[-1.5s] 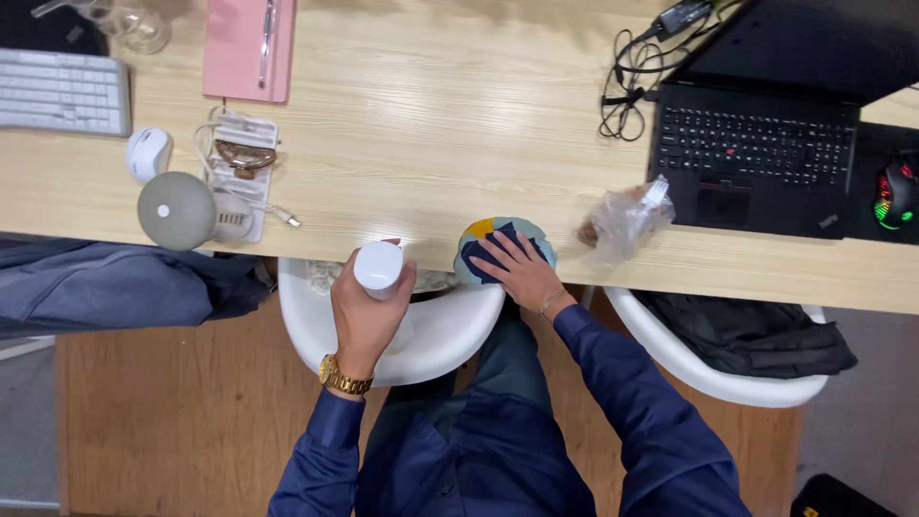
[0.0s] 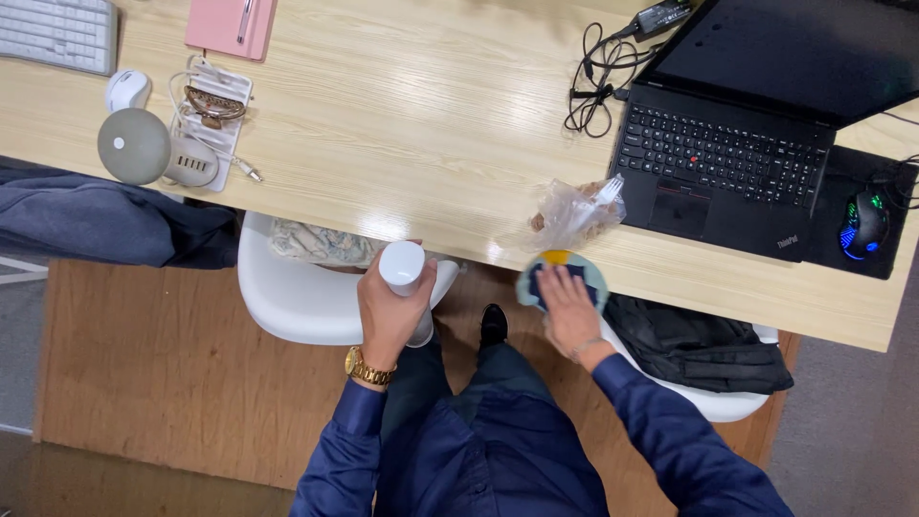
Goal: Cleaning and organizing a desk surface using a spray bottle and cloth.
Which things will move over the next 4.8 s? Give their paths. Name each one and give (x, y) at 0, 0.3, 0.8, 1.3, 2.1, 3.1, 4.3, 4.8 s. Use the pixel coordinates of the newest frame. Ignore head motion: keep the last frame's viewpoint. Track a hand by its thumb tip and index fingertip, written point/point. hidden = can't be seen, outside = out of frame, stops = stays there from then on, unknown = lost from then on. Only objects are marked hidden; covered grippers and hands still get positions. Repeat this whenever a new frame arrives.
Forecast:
round blue patchwork cloth: (561, 283) (491, 223) (587, 281) (471, 250) (476, 220) (447, 200) stops
clear spray bottle with white top: (406, 280) (417, 292) (385, 303) (371, 309) (360, 219) (336, 189) stops
grey dome lamp with white organizer base and hair clip: (172, 139) (172, 139) (172, 139) (172, 139) (172, 139) (172, 139) (234, 87) (333, 7)
white USB cable: (234, 161) (234, 161) (234, 161) (234, 161) (234, 161) (234, 161) (295, 142) (367, 92)
left hand: (433, 264)/(416, 245) (444, 276)/(428, 257) (413, 286)/(395, 266) (400, 293)/(383, 274) (398, 211)/(362, 174) (215, 177)/(155, 172) (243, 127)/(217, 117) (320, 52)/(292, 34)
right hand: (554, 312)/(543, 269) (483, 256)/(472, 211) (571, 312)/(566, 269) (469, 272)/(443, 240) (487, 255)/(475, 215) (270, 65)/(271, 56) (299, 43)/(306, 43) outside

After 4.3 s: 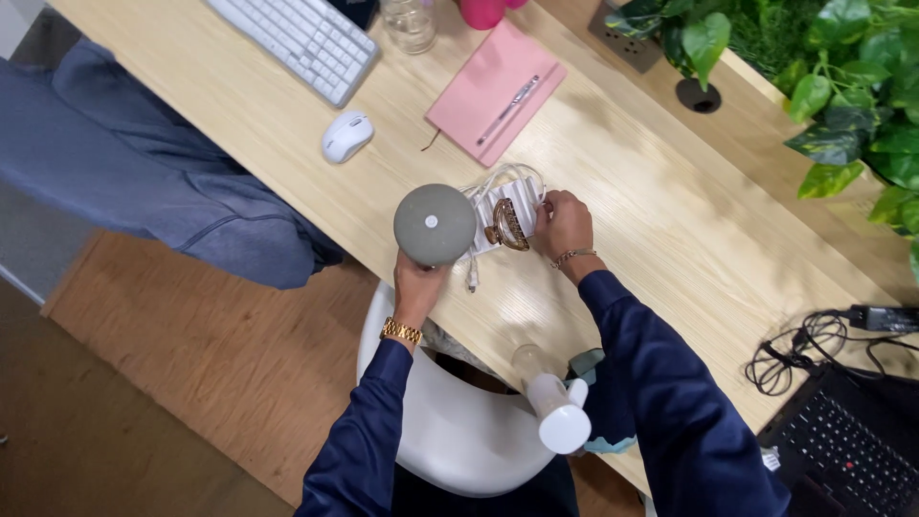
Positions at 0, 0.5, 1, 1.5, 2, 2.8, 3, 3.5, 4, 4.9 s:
grey dome lamp with white organizer base and hair clip: (465, 223) (597, 203) (731, 213) (731, 210) (752, 210) stops
white USB cable: (472, 269) (562, 255) (639, 254) (639, 258) (667, 248) (667, 248) (667, 248) (697, 245) (723, 245) (716, 253)
clear plastic bag of snacks: (713, 472) (713, 472) (713, 472) (713, 472) (713, 472) (713, 472) (713, 472) (713, 472) (713, 472) (747, 466)
left hand: (451, 256)/(430, 235) (560, 231)/(540, 201) (689, 226)/(683, 180) (696, 226)/(690, 184) (531, 197)/(530, 195) (464, 219)/(458, 220) (509, 216)/(505, 216) (736, 246)/(742, 247) (775, 244)/(767, 246) (756, 304)/(746, 306)
right hand: (538, 206)/(543, 207) (664, 221)/(666, 222) (770, 258)/(769, 262) (776, 254)/(778, 266) (717, 261)/(729, 246) (607, 283)/(614, 271) (615, 281)/(621, 269) (704, 338)/(706, 326) (799, 381)/(796, 371) (783, 468)/(777, 453)

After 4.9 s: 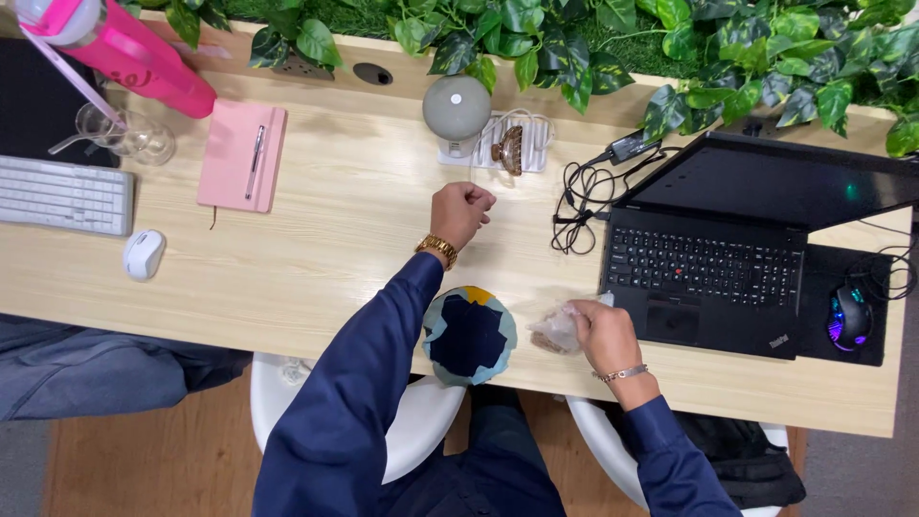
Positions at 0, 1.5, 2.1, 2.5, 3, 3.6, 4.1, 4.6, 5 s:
clear spray bottle with white top: (365, 374) (365, 374) (365, 374) (365, 374) (365, 374) (377, 326) (376, 379) (394, 459) (384, 484)
white USB cable: (477, 169) hidden (514, 125) (528, 137) (457, 197) (443, 206) stops
clear plastic bag of snacks: (563, 327) (521, 192) (529, 201) (535, 205) (517, 232) stops
white plastic chair: (388, 438) (388, 438) (388, 438) (388, 438) (388, 438) (388, 438) (327, 417) (319, 434) (331, 459)
left hand: (493, 197)/(490, 202) (514, 118)/(511, 118) (517, 124)/(517, 123) (519, 125)/(520, 120) (454, 183)/(454, 184) (211, 377)/(226, 363) (273, 420)/(260, 401) (276, 423)/(254, 400) (281, 448)/(260, 422)
right hand: (577, 315)/(570, 305) (547, 165)/(544, 161) (562, 186)/(562, 159) (574, 144)/(573, 132) (521, 176)/(524, 175) (323, 376)/(373, 315) (308, 405)/(341, 373) (346, 495)/(370, 442) outside/(361, 483)

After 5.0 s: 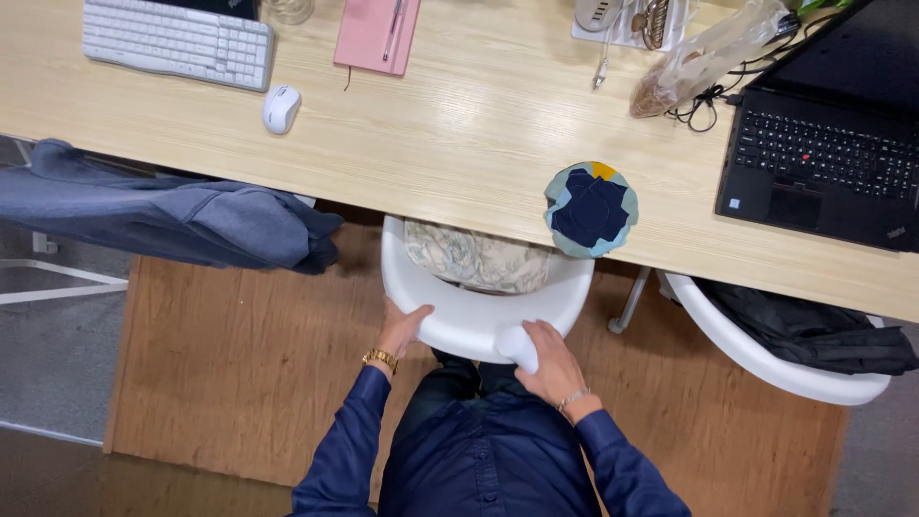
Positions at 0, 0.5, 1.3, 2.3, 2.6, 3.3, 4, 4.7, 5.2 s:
round blue patchwork cloth: (590, 208) (590, 208) (590, 208) (590, 208) (590, 208) (590, 208) (590, 208) (582, 219) (450, 204)
clear spray bottle with white top: (523, 349) (574, 338) (333, 177) (273, 61) (264, 51) (306, 20) (414, 4) (303, 48) (248, 160)
white plastic chair: (481, 316) (509, 301) (482, 280) stops
pink notebook with pen: (378, 32) (378, 32) (378, 32) (358, 21) (358, 15) (397, 26) (516, 27) stops
left hand: (432, 307)/(401, 291) (453, 278)/(413, 271) (350, 227)/(351, 150) (299, 80)/(283, 47) (290, 71)/(278, 44) (332, 47)/(323, 6) (431, 32)/(425, 3) (336, 61)/(330, 48) (285, 147)/(276, 143)
right hand: (523, 369)/(526, 324) (562, 348)/(568, 312) (329, 191)/(356, 144) (360, 44)/(409, 60) (344, 37)/(399, 47) (379, 32)/(404, 43) (506, 27)/(537, 44) (555, 201)/(589, 205) (420, 207)/(447, 193)

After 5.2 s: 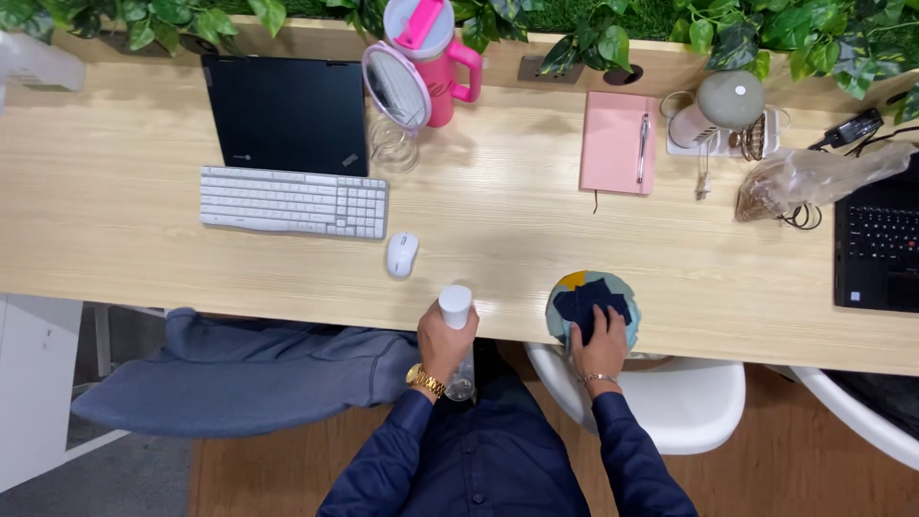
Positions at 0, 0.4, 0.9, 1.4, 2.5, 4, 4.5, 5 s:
round blue patchwork cloth: (593, 312) (560, 323) (551, 329) (512, 315) (475, 217) (487, 260) (476, 287) (473, 166)
clear spray bottle with white top: (457, 330) (451, 340) (452, 333) (463, 290) (428, 260) (456, 289) (446, 309) (433, 263)
left hand: (474, 305)/(460, 300) (465, 330)/(450, 325) (468, 319)/(454, 317) (481, 276)/(468, 274) (447, 224)/(425, 221) (464, 290)/(441, 276) (453, 315)/(433, 296) (442, 252)/(426, 236)
right hand: (574, 324)/(598, 306) (548, 335)/(566, 313) (537, 342)/(555, 319) (490, 342)/(492, 303) (464, 241)/(452, 210) (474, 297)/(465, 261) (459, 325)/(453, 288) (454, 179)/(451, 149)

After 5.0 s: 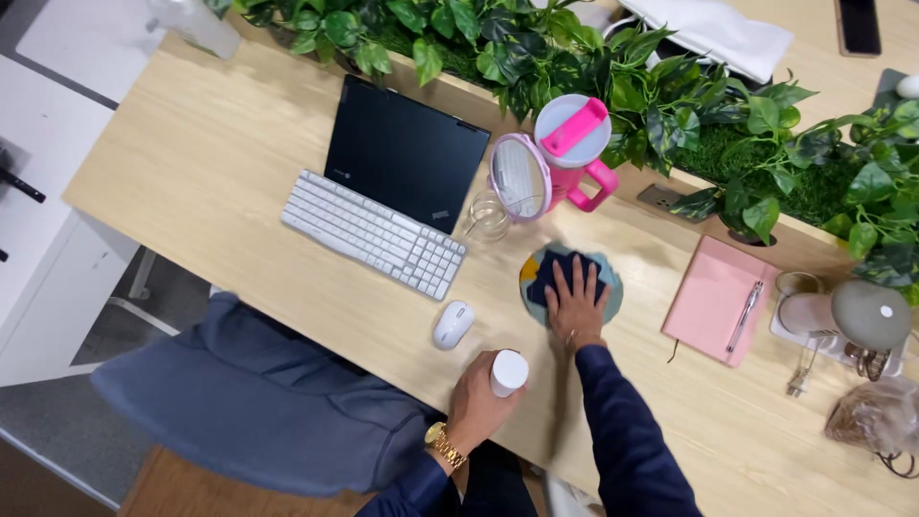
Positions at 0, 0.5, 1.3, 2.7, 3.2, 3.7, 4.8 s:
round blue patchwork cloth: (570, 286) (591, 242) (535, 373) stops
clear spray bottle with white top: (504, 379) (509, 352) (480, 371) (469, 381) stops
pink tumbler with handle: (574, 146) (574, 146) (574, 146) (689, 168) (757, 199) (728, 203) (728, 203)
round lilac stand mirror: (520, 177) (520, 177) (520, 177) (520, 177) (603, 191) (564, 201) (667, 374)
clear glass with straw: (487, 217) (487, 217) (487, 217) (487, 217) (487, 217) (485, 201) (637, 282)
left hand: (524, 383)/(513, 358) (533, 346)/(520, 317) (496, 395)/(487, 337) (688, 197)/(688, 118) (612, 173)/(618, 130) (497, 233)/(485, 167) (633, 298)/(660, 261)
right hand: (547, 292)/(555, 263) (568, 238)/(579, 219) (509, 385)/(518, 352) (692, 211)/(698, 216) (770, 247)/(800, 256) (553, 202)/(612, 201) (683, 387)/(696, 389)

